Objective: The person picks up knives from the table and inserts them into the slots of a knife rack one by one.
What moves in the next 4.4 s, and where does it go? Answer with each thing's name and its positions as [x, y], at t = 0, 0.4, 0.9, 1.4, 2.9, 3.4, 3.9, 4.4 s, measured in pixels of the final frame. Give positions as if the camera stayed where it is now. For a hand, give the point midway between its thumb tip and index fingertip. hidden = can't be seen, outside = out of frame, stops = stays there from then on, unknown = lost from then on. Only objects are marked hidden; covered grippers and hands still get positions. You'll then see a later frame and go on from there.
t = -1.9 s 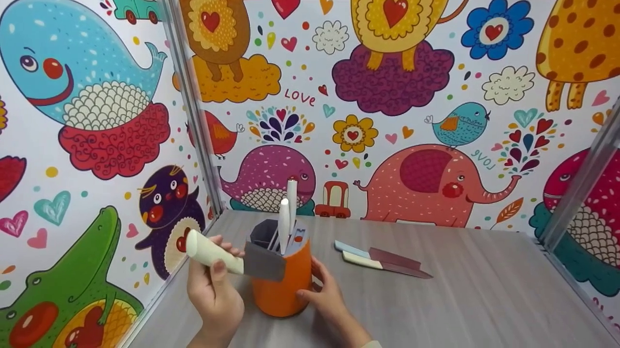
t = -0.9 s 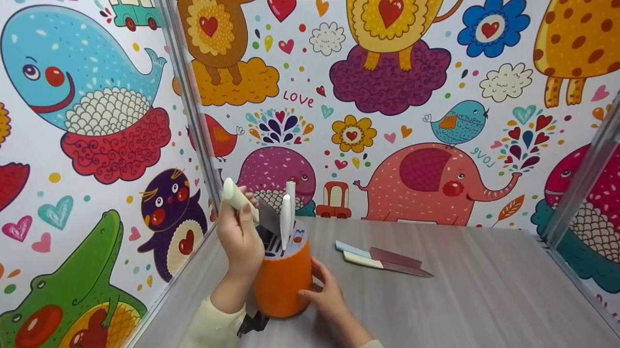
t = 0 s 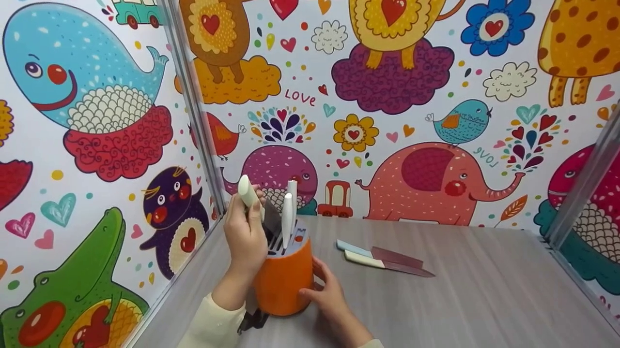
cream-handled cleaver: [264, 213] [265, 213] [273, 208] [277, 210] [279, 216] stops
left hand: [258, 198] [263, 197] [275, 199] [278, 207] [262, 250] [267, 252] stops
right hand: [303, 274] [303, 275] [302, 275] [303, 275] [302, 276] [322, 269] [357, 261] [351, 270]

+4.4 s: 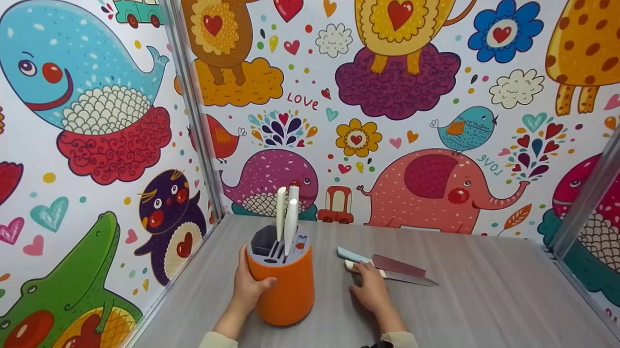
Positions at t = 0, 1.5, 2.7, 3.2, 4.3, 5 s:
cream-handled pointed chef's knife: [390, 276] [372, 283] [316, 285] [303, 290] [274, 281] [245, 264]
left hand: [267, 261] [267, 260] [294, 265] [309, 271] [273, 256] [228, 243]
right hand: [352, 279] [349, 264] [313, 271] [299, 277] [309, 268] unknown

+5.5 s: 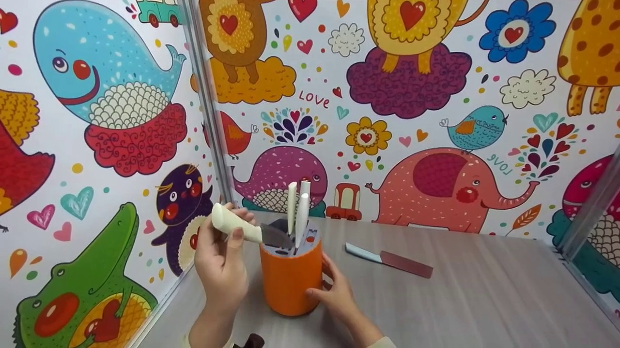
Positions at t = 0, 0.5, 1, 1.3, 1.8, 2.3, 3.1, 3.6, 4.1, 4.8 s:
cream-handled pointed chef's knife: [258, 233] [271, 219] [274, 217] [280, 216] [287, 214] [294, 212] [293, 215] stops
left hand: [236, 219] [259, 208] [260, 206] [269, 204] [285, 202] [294, 203] [291, 210] [292, 215] [278, 236] [277, 249]

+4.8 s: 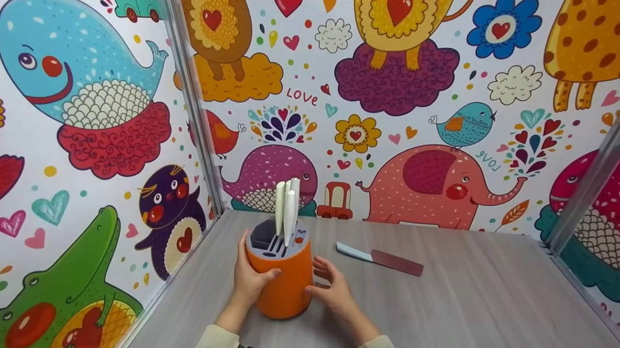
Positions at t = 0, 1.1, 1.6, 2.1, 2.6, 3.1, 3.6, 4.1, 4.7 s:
light-blue-handled cleaver: [379, 257] [379, 257] [380, 272] [383, 290] [368, 271] [358, 263] [328, 272] [299, 287] [291, 283]
left hand: [265, 250] [265, 252] [265, 252] [265, 251] [265, 250] [265, 249] [273, 252] [301, 265] [296, 263]
right hand: [310, 271] [354, 264] [359, 273] [359, 281] [357, 264] [355, 255] [324, 266] [297, 283] [303, 271]

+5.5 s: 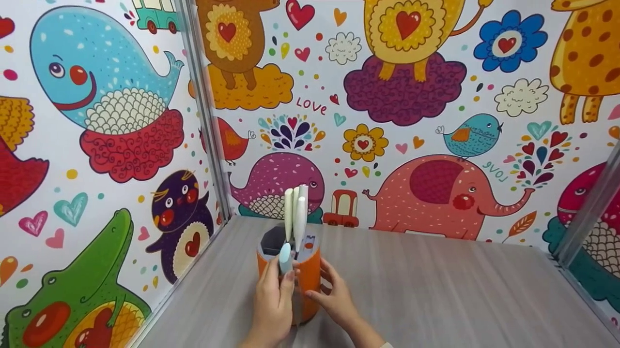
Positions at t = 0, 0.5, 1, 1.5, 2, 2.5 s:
light-blue-handled cleaver: [291, 280] [276, 268] [266, 240] [270, 223] [277, 203] hidden
left hand: [292, 264] [269, 244] [256, 215] [275, 208] [281, 181] unknown

